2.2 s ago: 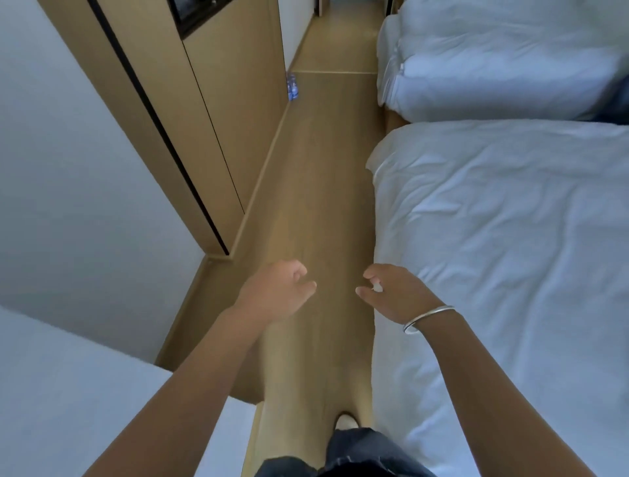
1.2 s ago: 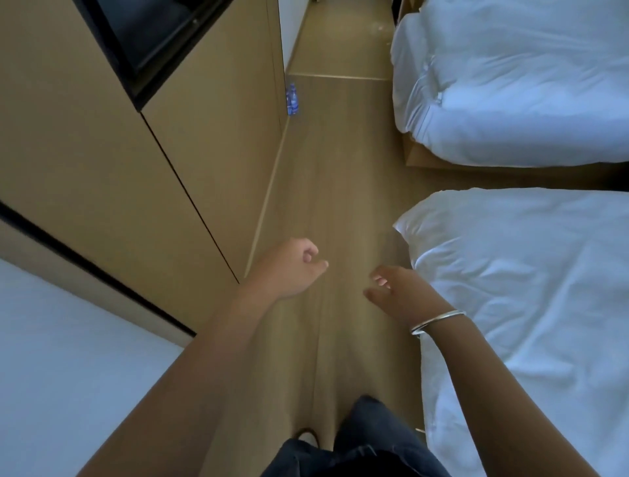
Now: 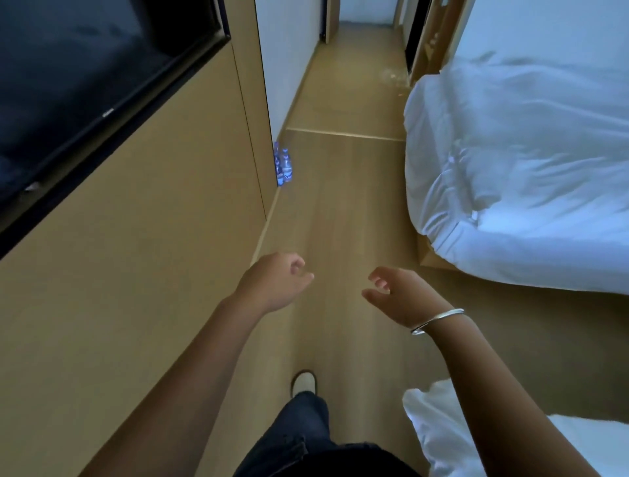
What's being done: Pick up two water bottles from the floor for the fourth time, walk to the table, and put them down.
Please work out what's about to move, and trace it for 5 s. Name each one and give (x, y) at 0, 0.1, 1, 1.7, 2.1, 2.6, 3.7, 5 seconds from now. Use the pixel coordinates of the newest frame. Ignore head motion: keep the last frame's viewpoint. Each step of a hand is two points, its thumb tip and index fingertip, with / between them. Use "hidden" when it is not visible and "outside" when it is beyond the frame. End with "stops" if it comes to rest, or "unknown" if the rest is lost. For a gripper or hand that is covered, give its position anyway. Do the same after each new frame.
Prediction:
clear water bottle with blue cap: (279, 170) (279, 170) (279, 170) (279, 170) (279, 170) (279, 170) (286, 168) (335, 95)
clear water bottle with blue cap: (287, 165) (287, 165) (287, 165) (287, 165) (287, 165) (287, 165) (285, 162) (313, 91)
left hand: (311, 272)/(302, 267) (308, 232)/(301, 229) (331, 106)/(325, 110) (304, 73)/(303, 71) (300, 77)/(296, 82) (301, 95)/(296, 102) (292, 163)/(283, 166) (331, 83)/(333, 92)
right hand: (362, 288)/(367, 277) (355, 249)/(359, 242) (365, 105)/(366, 109) (325, 65)/(327, 69) (313, 64)/(315, 66) (310, 82)/(311, 86) (286, 162)/(283, 162) (321, 87)/(310, 88)

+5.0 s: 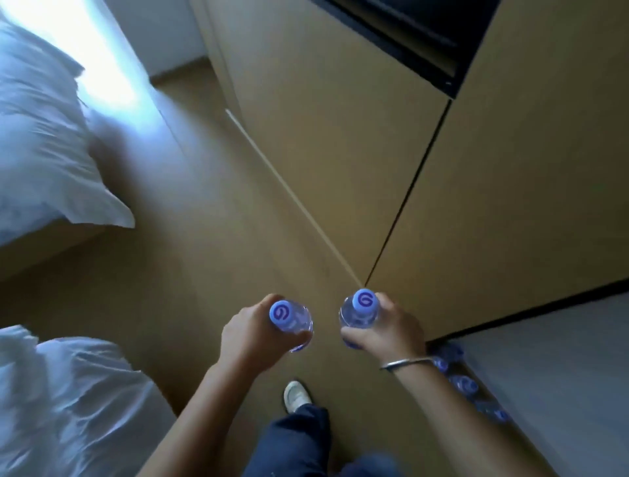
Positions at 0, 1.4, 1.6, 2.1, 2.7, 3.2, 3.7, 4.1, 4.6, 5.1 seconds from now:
clear water bottle with blue cap: (292, 323) (117, 67) (102, 47) outside outside outside outside outside outside outside
clear water bottle with blue cap: (359, 315) (157, 49) (135, 31) outside outside outside outside outside outside outside
left hand: (312, 329)/(290, 309) (119, 50)/(101, 59) (103, 35)/(82, 39) outside outside outside outside outside outside outside
right hand: (344, 328)/(366, 312) (145, 50)/(153, 43) (123, 32)/(131, 26) outside outside outside outside outside outside outside

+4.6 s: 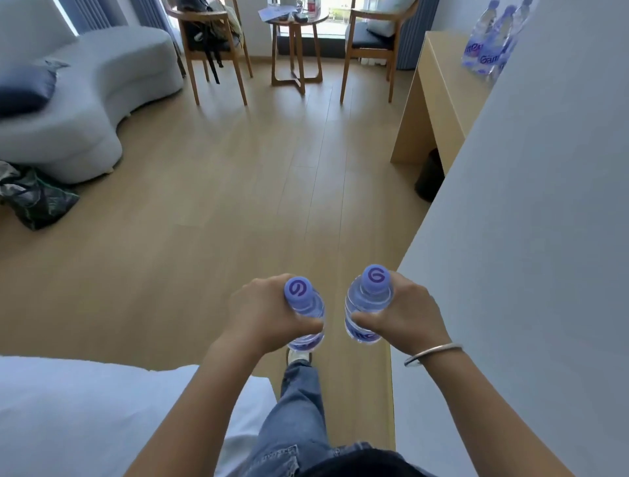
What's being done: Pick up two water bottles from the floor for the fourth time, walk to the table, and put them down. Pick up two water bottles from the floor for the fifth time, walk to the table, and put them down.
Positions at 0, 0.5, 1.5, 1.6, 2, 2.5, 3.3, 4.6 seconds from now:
clear water bottle with blue cap: (305, 313) (285, 140) (402, 36) (416, 33) (462, 19) (485, 28) (485, 28) hidden
clear water bottle with blue cap: (368, 304) (330, 147) (432, 47) (445, 46) (481, 32) (502, 33) (502, 37) hidden
left hand: (316, 323)/(293, 311) (292, 153)/(278, 144) (403, 47)/(396, 42) (417, 43)/(412, 38) (461, 32)/(458, 22) (485, 38)/(484, 32) (483, 57)/(478, 51) (388, 213)/(396, 231)
right hand: (352, 312)/(365, 292) (322, 155)/(334, 147) (424, 58)/(433, 50) (437, 56)/(446, 51) (473, 39)/(482, 39) (502, 37)/(512, 37) (486, 67)/(497, 72) (334, 208)/(323, 225)

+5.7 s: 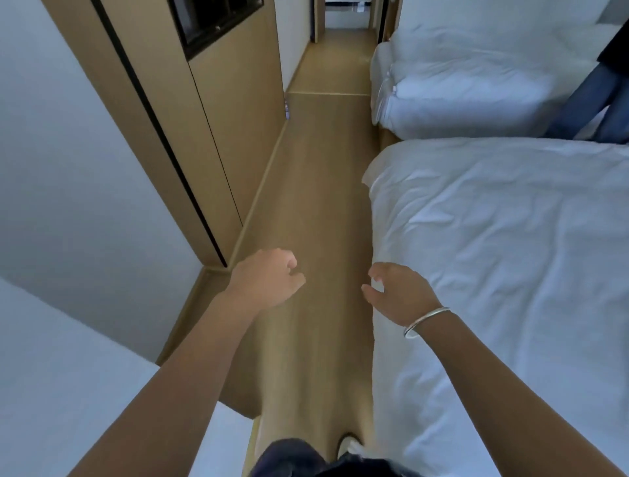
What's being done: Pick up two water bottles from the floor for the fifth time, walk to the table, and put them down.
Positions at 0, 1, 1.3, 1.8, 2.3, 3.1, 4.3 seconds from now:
left hand: (300, 268)/(296, 258) (281, 106)/(279, 108) (296, 87)/(294, 89) (308, 68)/(306, 70) (304, 51)/(303, 53) (302, 44)/(301, 46) (302, 31)/(302, 34)
right hand: (363, 279)/(371, 274) (318, 117)/(321, 119) (325, 98)/(327, 100) (331, 78)/(332, 80) (322, 59)/(324, 62) (319, 49)/(321, 52) (312, 26)/(314, 30)

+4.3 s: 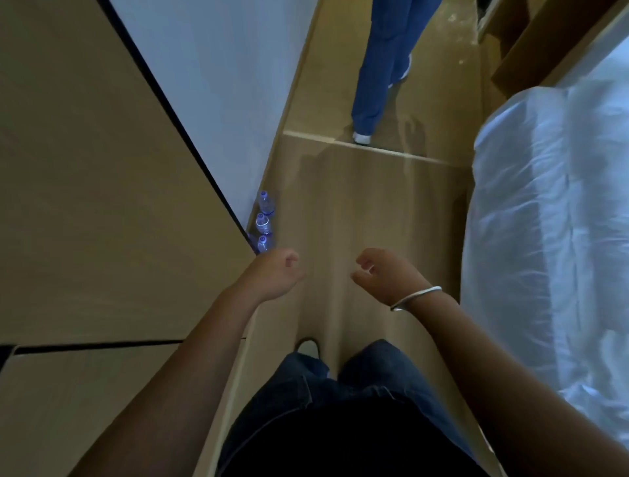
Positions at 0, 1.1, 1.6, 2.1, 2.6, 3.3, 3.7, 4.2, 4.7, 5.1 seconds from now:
clear water bottle with blue cap: (263, 244) (263, 244) (263, 244) (263, 244) (263, 244) (275, 243) (292, 237) (298, 241) (469, 434) outside
clear water bottle with blue cap: (262, 223) (262, 223) (262, 223) (262, 223) (262, 223) (271, 227) (290, 214) (276, 204) (392, 379) outside
left hand: (302, 268)/(300, 261) (296, 176)/(279, 181) (286, 193)/(269, 203) (291, 226)/(276, 241) (276, 235)/(262, 249) (282, 237)/(272, 244) (294, 233)/(291, 242) (304, 226)/(302, 252) (452, 426)/(501, 459) outside
right hand: (352, 268)/(355, 258) (326, 125)/(320, 123) (299, 147)/(283, 143) (287, 193)/(277, 186) (276, 220)/(263, 207) (273, 231)/(268, 226) (297, 217)/(286, 210) (292, 207)/(268, 209) (415, 381)/(377, 405) outside

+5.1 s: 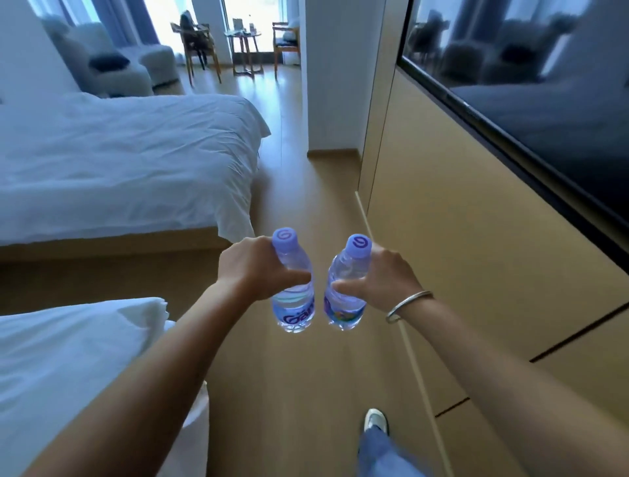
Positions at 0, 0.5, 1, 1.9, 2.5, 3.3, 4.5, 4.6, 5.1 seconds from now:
clear water bottle with blue cap: (291, 281) (291, 176) (286, 136) (287, 86) (295, 64) (266, 50) (261, 38) (261, 34) (261, 28)
clear water bottle with blue cap: (348, 282) (333, 168) (317, 136) (309, 86) (311, 62) (283, 46) (275, 37) (273, 34) (272, 28)
left hand: (306, 269)/(274, 269) (302, 168)/(278, 165) (295, 130)/(281, 125) (294, 83)/(287, 80) (300, 61)/(292, 60) (271, 49)/(264, 46) (265, 37)/(260, 37) (263, 34)/(258, 33) (264, 28)/(259, 26)
right hand: (333, 283)/(351, 266) (321, 164)/(333, 153) (307, 131)/(315, 123) (303, 82)/(309, 80) (306, 59)/(311, 58) (278, 46)/(281, 41) (272, 37)/(275, 36) (271, 35)/(273, 32) (270, 28)/(273, 26)

